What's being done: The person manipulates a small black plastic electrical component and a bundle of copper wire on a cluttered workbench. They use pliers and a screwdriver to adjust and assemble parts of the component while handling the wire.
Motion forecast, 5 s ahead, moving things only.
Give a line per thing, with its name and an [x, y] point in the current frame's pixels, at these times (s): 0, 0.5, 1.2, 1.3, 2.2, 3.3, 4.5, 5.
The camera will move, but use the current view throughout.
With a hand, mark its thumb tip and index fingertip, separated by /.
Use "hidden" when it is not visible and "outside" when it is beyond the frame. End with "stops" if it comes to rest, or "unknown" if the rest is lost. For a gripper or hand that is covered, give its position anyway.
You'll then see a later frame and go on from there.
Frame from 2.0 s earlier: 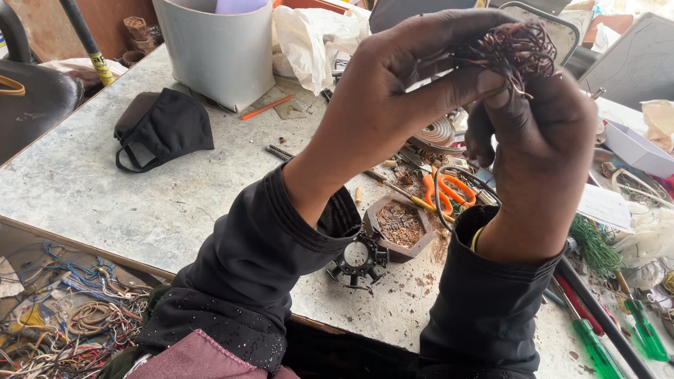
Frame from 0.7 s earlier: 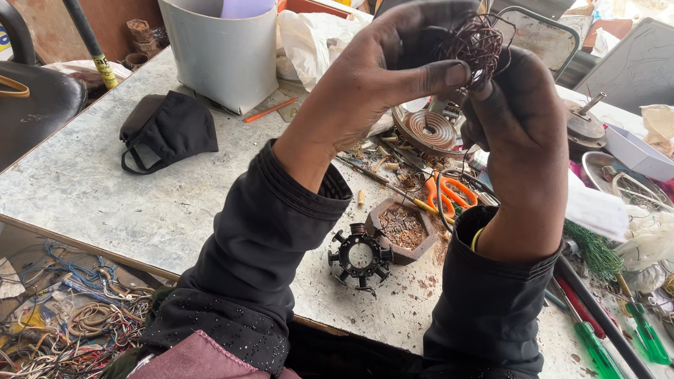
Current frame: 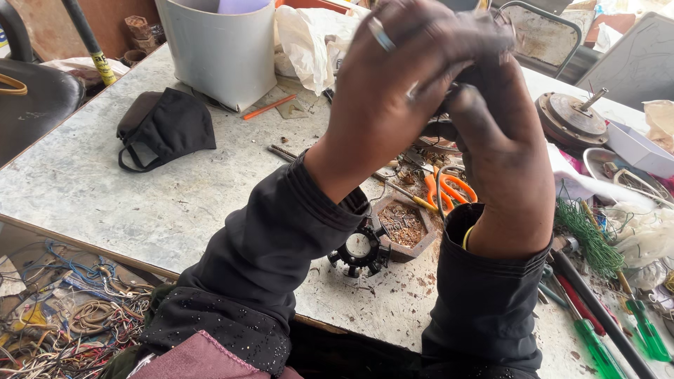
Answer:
tangled copper wire bundle: [503, 32] [477, 63] [493, 69] [491, 72] [512, 63] [470, 63] [514, 62] [497, 62]
black ring-shaped stator: [358, 248] [359, 247] [345, 258] [346, 262] [341, 253] [341, 232] [374, 194] [376, 208]
left hand: [465, 59]/[487, 36] [464, 115]/[473, 4] [448, 106]/[477, 52] [450, 107]/[474, 52] [477, 111]/[475, 62] [464, 117]/[478, 30] [490, 124]/[477, 89] [487, 117]/[484, 57]
right hand: [468, 99]/[468, 52] [491, 93]/[488, 40] [491, 112]/[530, 68] [490, 112]/[525, 70] [512, 107]/[560, 56] [472, 83]/[511, 52] [497, 94]/[569, 78] [483, 93]/[541, 69]

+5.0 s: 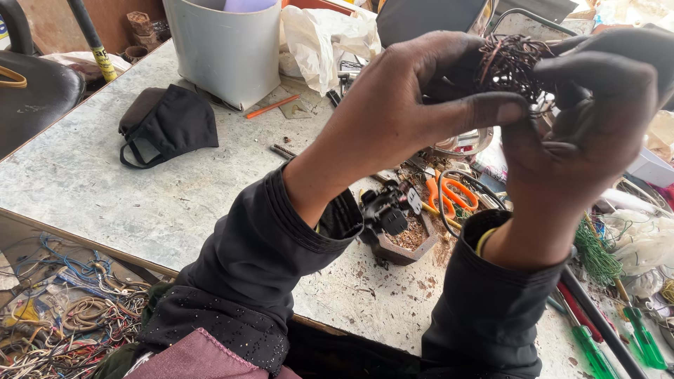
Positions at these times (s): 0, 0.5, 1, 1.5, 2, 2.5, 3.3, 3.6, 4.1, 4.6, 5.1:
tangled copper wire bundle: [514, 66] [528, 86] [550, 72] [516, 72] [491, 43] [521, 64] [576, 82] [508, 80] [519, 62] [521, 85] [563, 92]
black ring-shaped stator: [390, 210] [409, 210] [411, 205] [401, 189] [404, 200] [442, 173] [455, 177] [451, 164] [461, 155] [481, 175] [496, 154]
left hand: [504, 121]/[501, 61] [507, 124]/[519, 54] [504, 108]/[509, 59] [486, 159]/[486, 55] [497, 99]/outside [510, 101]/[517, 36] [504, 129]/[499, 30] [511, 115]/[482, 91] [501, 119]/[498, 43] [506, 128]/[506, 53] [525, 146]/[511, 52]
right hand: [498, 97]/[558, 75] [516, 125]/[584, 63] [545, 98]/[602, 66] [514, 122]/[573, 89] [492, 107]/[550, 68] [534, 123]/[561, 53] [547, 106]/[593, 66] [524, 113]/[541, 71] [511, 140]/[576, 60] [525, 129]/[589, 66] [560, 111]/[602, 77]

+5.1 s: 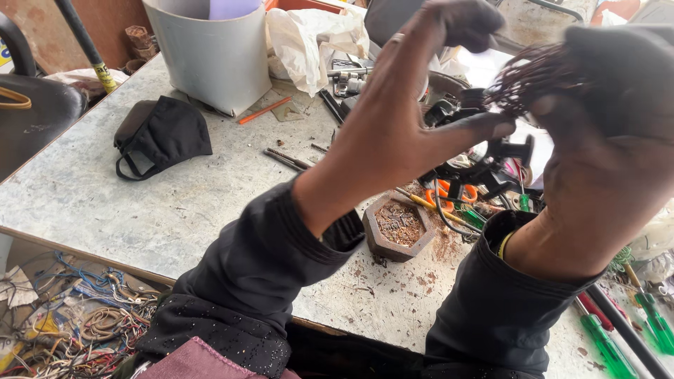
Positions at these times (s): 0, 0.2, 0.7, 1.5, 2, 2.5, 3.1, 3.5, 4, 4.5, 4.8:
tangled copper wire bundle: [539, 76] [602, 67] [575, 59] [579, 90] [601, 43] [404, 77] [546, 48] [498, 51] [408, 161] [459, 174] [464, 153]
black ring-shaped stator: [474, 145] [492, 149] [483, 148] [444, 93] [488, 173] [359, 132] [356, 114] [358, 130] [336, 110] [402, 171] [417, 192]
left hand: [502, 135]/[477, 38] [483, 143]/[469, 98] [490, 148]/[483, 96] [455, 77]/[429, 38] [459, 179]/[485, 143] [368, 131]/[362, 109] [342, 104]/[350, 94] [359, 126]/[348, 104] [348, 110]/[330, 82] [400, 177]/[408, 151] [410, 195]/[426, 175]
right hand: [538, 95]/[578, 57] [596, 85]/[608, 61] [578, 84]/[611, 58] [599, 112]/[630, 81] [598, 70]/[611, 49] [412, 88]/[429, 57] [551, 82]/[549, 69] [499, 61]/[500, 36] [409, 173]/[401, 144] [466, 183]/[457, 153] [470, 166]/[485, 147]

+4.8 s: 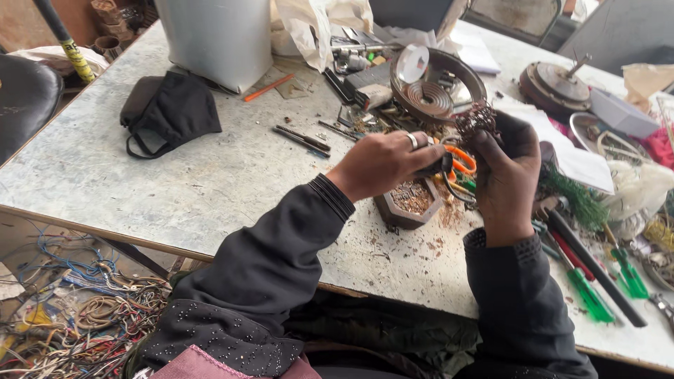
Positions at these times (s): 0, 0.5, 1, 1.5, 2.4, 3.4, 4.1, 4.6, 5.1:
tangled copper wire bundle: [477, 123] [456, 150] [444, 164] [423, 163] [442, 145] [431, 166] [416, 169] [416, 160] [458, 144]
black ring-shaped stator: [432, 162] [424, 151] [414, 146] [403, 144] [403, 164] [407, 144] [401, 132] [396, 137] [409, 158]
left hand: [424, 166]/[441, 145] [416, 164]/[430, 130] [406, 153]/[417, 116] [404, 147]/[400, 114] [413, 167]/[417, 135] [406, 155]/[415, 119] [396, 144]/[402, 110] [394, 147]/[399, 114] [409, 163]/[418, 131]
right hand: [483, 136]/[497, 117] [451, 158]/[446, 131] [450, 165]/[447, 149] [432, 163]/[429, 151] [445, 157]/[455, 132] [433, 159]/[428, 150] [427, 159]/[412, 157] [414, 175]/[423, 150] [465, 144]/[456, 140]

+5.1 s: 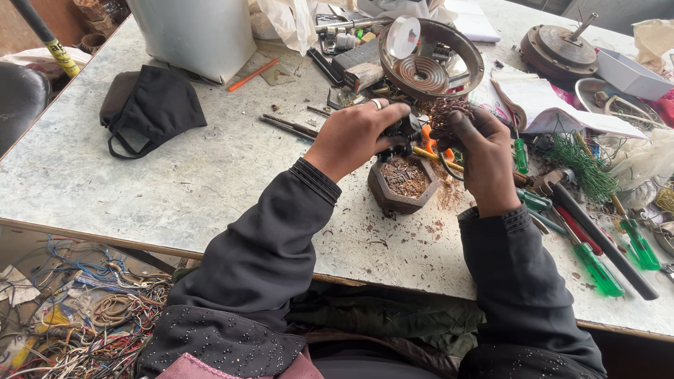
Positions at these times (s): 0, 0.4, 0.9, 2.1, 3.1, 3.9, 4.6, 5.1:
tangled copper wire bundle: [450, 116] [457, 114] [440, 128] [439, 136] [466, 99] [461, 109] [437, 111] [473, 105]
black ring-shaped stator: [399, 135] [395, 144] [396, 149] [405, 130] [396, 116] [396, 160] [331, 82] [383, 126]
left hand: [400, 141]/[406, 105] [409, 145]/[407, 110] [409, 155]/[411, 115] [411, 136]/[407, 103] [404, 112]/[390, 86] [410, 163]/[412, 128] [349, 85]/[332, 57] [393, 121]/[400, 101]
right hand: [458, 115]/[448, 112] [472, 114]/[460, 106] [459, 117]/[442, 105] [444, 117]/[429, 111] [462, 110]/[476, 95] [463, 120]/[469, 98] [437, 120]/[444, 99] [469, 108]/[481, 93]

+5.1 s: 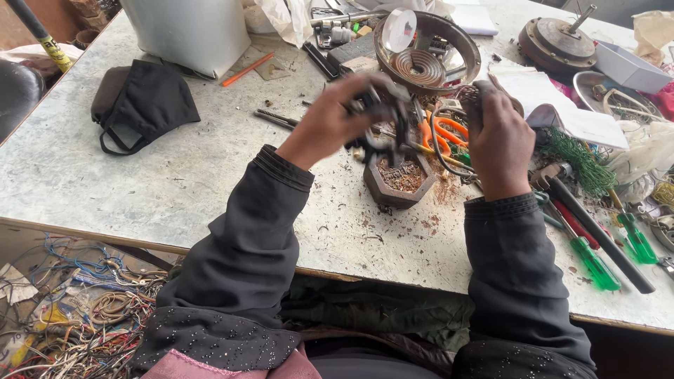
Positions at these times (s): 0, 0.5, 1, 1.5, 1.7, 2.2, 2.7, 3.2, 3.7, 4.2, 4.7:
tangled copper wire bundle: [471, 100] [451, 108] [505, 84] [494, 97] [543, 81] [523, 101] [501, 91] [443, 102] [400, 122] [393, 139] [383, 123]
black ring-shaped stator: [378, 121] [327, 79] [384, 133] [332, 82] [362, 127] [387, 124] [321, 106] [324, 127] [316, 125] stops
left hand: [389, 116]/[396, 95] [334, 69]/[317, 52] [392, 130]/[398, 96] [342, 72]/[324, 54] [377, 123]/[373, 98] [384, 121]/[392, 82] [332, 91]/[316, 85] [331, 117]/[308, 102] [398, 139]/[401, 107] [388, 135]/[394, 119] [371, 113]/[375, 109]
right hand: [467, 102]/[478, 88] [459, 117]/[465, 92] [508, 95]/[520, 79] [498, 100]/[507, 85] [540, 94]/[558, 71] [518, 106]/[533, 93] [496, 94]/[506, 76] [441, 112]/[446, 90] [413, 131]/[410, 116] [404, 135]/[407, 113] [395, 146]/[390, 123]

